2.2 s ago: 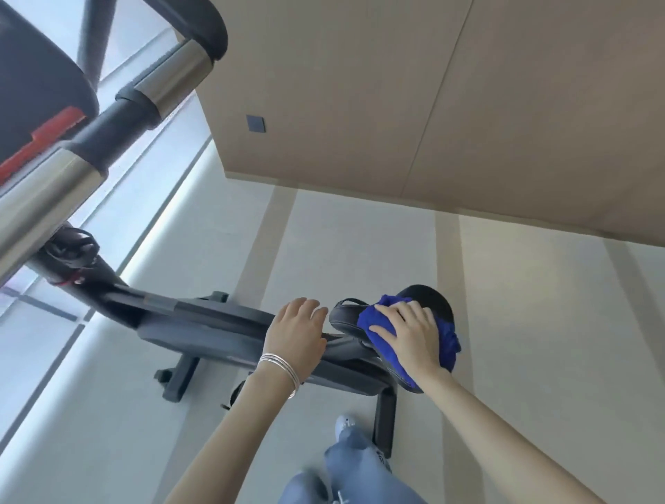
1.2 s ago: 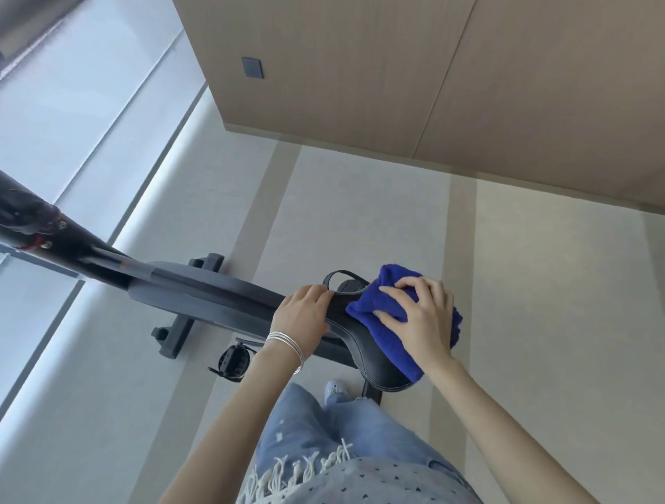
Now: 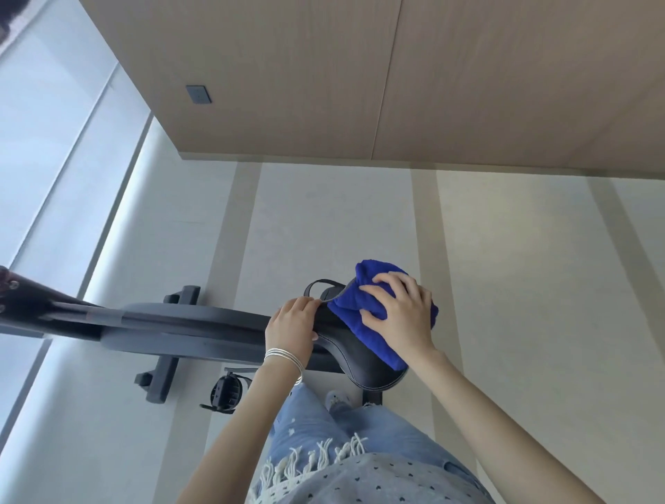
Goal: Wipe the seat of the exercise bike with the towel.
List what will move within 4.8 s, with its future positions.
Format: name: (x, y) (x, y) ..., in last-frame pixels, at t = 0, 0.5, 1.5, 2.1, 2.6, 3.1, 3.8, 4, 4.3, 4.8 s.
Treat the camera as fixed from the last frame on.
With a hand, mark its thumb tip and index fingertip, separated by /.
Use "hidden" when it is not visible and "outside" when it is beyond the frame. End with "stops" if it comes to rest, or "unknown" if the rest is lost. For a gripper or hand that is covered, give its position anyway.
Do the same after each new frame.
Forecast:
blue towel: (380, 309) (387, 317) (383, 357) (367, 304) (377, 317) (380, 326) (381, 337) (367, 319) (308, 316) (352, 299)
left hand: (313, 325)/(319, 291) (314, 327)/(317, 290) (278, 340)/(288, 302) (285, 342)/(288, 304) (304, 334)/(290, 303) (304, 334)/(290, 306) (276, 348)/(271, 308) (275, 349)/(270, 308) (271, 351)/(260, 316) (287, 325)/(277, 288)
right hand: (366, 310)/(367, 290) (382, 319)/(379, 301) (370, 376)/(358, 353) (347, 294)/(348, 276) (364, 311)/(360, 289) (370, 330)/(366, 309) (345, 365)/(349, 327) (338, 310)/(343, 286) (267, 322)/(273, 295) (327, 296)/(336, 282)

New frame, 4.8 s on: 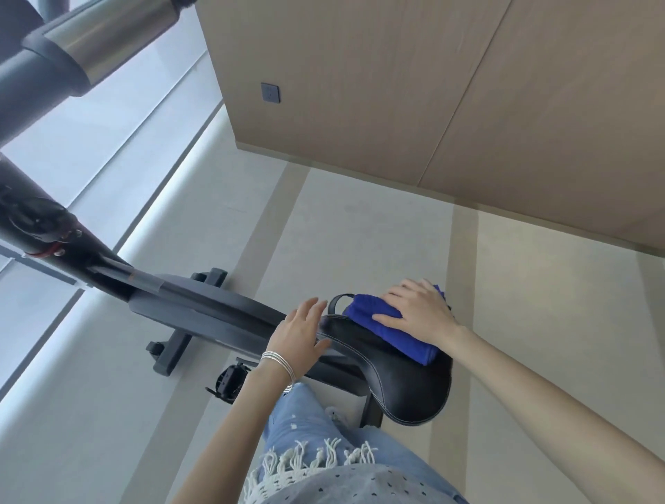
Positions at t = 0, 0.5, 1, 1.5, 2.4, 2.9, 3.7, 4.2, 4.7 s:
blue towel: (397, 324) (418, 322) (438, 373) (356, 387) (379, 403) (481, 449) (470, 350) (452, 417) outside
left hand: (329, 335)/(326, 296) (351, 338)/(355, 310) (350, 341)/(350, 309) (290, 366)/(297, 330) (323, 381)/(343, 349) (343, 363)/(366, 339) (347, 360)/(364, 328) (360, 374)/(388, 343) (450, 496)/(489, 459)
right hand: (374, 316)/(382, 303) (409, 310)/(418, 296) (432, 370)/(448, 356) (364, 415)/(360, 383) (393, 414)/(381, 404) (477, 468)/(487, 438) (475, 345)/(479, 322) (453, 418)/(469, 388) outside

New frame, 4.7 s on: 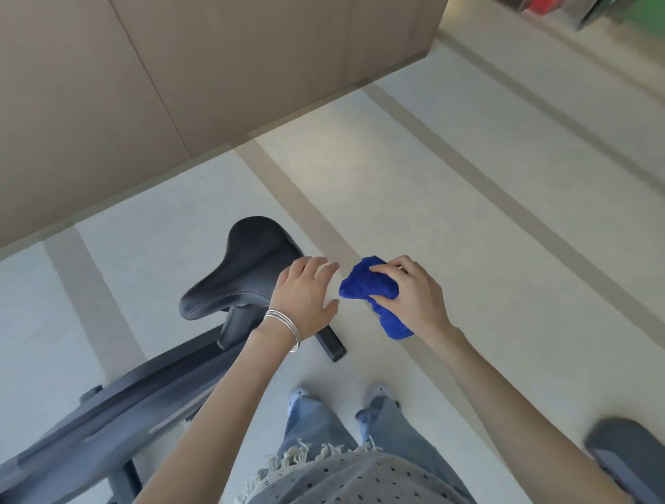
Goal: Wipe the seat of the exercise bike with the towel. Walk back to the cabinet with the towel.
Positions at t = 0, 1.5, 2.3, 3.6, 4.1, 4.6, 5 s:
blue towel: (377, 291) outside outside outside outside outside outside
left hand: (336, 296)/(335, 258) (617, 302)/(628, 281) outside outside outside outside outside
right hand: (377, 294)/(373, 271) outside outside outside outside outside outside

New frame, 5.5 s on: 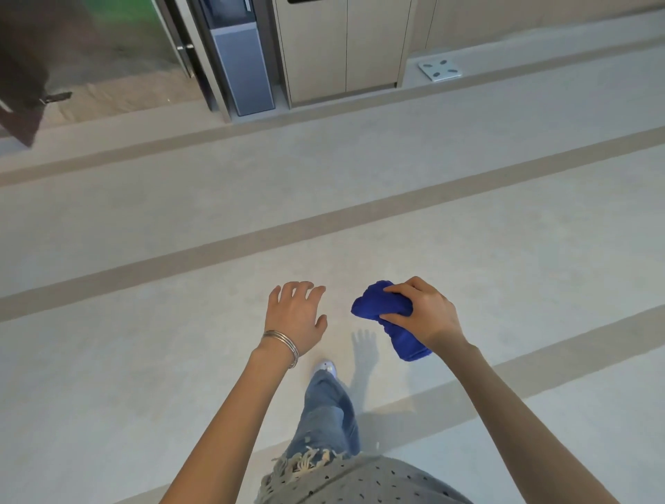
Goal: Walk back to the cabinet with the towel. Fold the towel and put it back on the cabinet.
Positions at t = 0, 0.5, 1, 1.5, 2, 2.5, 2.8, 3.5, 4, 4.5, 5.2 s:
blue towel: (392, 314) (374, 217) (414, 149) (431, 113) (396, 63) (388, 44) (395, 26) (403, 2) outside outside outside
left hand: (322, 311)/(322, 281) (327, 207)/(329, 188) (379, 152)/(377, 139) (396, 109)/(393, 98) (370, 63)/(369, 55) (363, 46)/(364, 40) (373, 27)/(372, 23) (382, 3)/(380, 0) outside outside outside
right hand: (383, 312)/(384, 290) (368, 215)/(371, 201) (410, 149)/(409, 139) (426, 113)/(423, 105) (392, 62)/(391, 54) (384, 43)/(385, 37) (392, 25)/(391, 19) (400, 1)/outside outside outside outside

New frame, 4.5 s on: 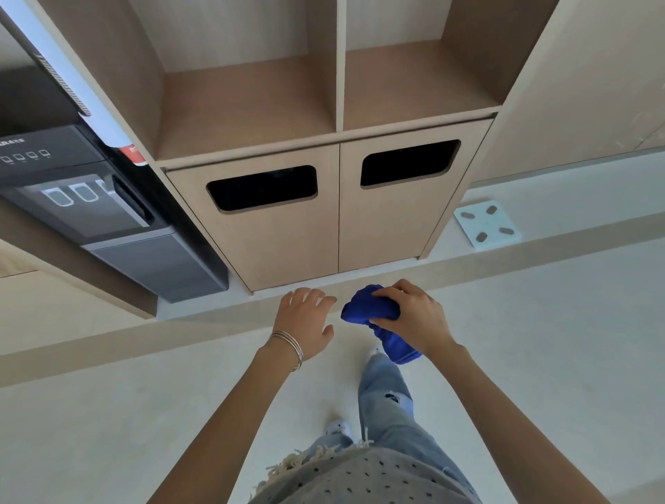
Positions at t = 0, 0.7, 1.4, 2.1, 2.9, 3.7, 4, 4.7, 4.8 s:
blue towel: (380, 317) (375, 201) (303, 143) (285, 119) (288, 122) (272, 109) (272, 112) (269, 121) (269, 118)
left hand: (332, 320)/(334, 292) (342, 206)/(338, 187) (279, 152)/(274, 140) (255, 128)/(251, 112) (264, 124)/(265, 98) (247, 103)/(245, 101) (241, 88)/(240, 96) (256, 133)/(258, 122) (263, 140)/(260, 120)
right hand: (373, 317)/(374, 292) (370, 202)/(364, 187) (298, 143)/(293, 130) (285, 104)/(283, 92) (306, 110)/(292, 109) (288, 103)/(279, 94) (277, 83)/(276, 75) (280, 128)/(277, 118) (280, 125)/(276, 114)

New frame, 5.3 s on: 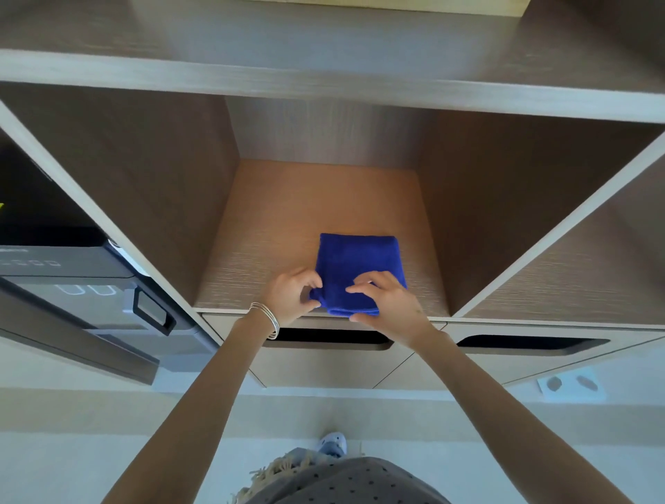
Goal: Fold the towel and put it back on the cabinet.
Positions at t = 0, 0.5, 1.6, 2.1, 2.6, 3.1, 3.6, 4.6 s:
blue towel: (359, 273) (354, 280) (356, 278) (356, 253) (355, 280) (354, 279) (374, 274) (396, 224)
left hand: (316, 301)/(318, 287) (314, 310)/(316, 284) (329, 279)/(330, 271) (330, 185)/(325, 179) (316, 292)/(320, 291) (324, 282)/(337, 266) (358, 296)/(364, 268) (384, 241)/(385, 218)
right hand: (352, 315)/(349, 287) (353, 280)/(346, 276) (387, 289)/(381, 281) (396, 210)/(390, 198) (387, 297)/(376, 292) (378, 286)/(371, 274) (389, 298)/(381, 274) (416, 247)/(407, 231)

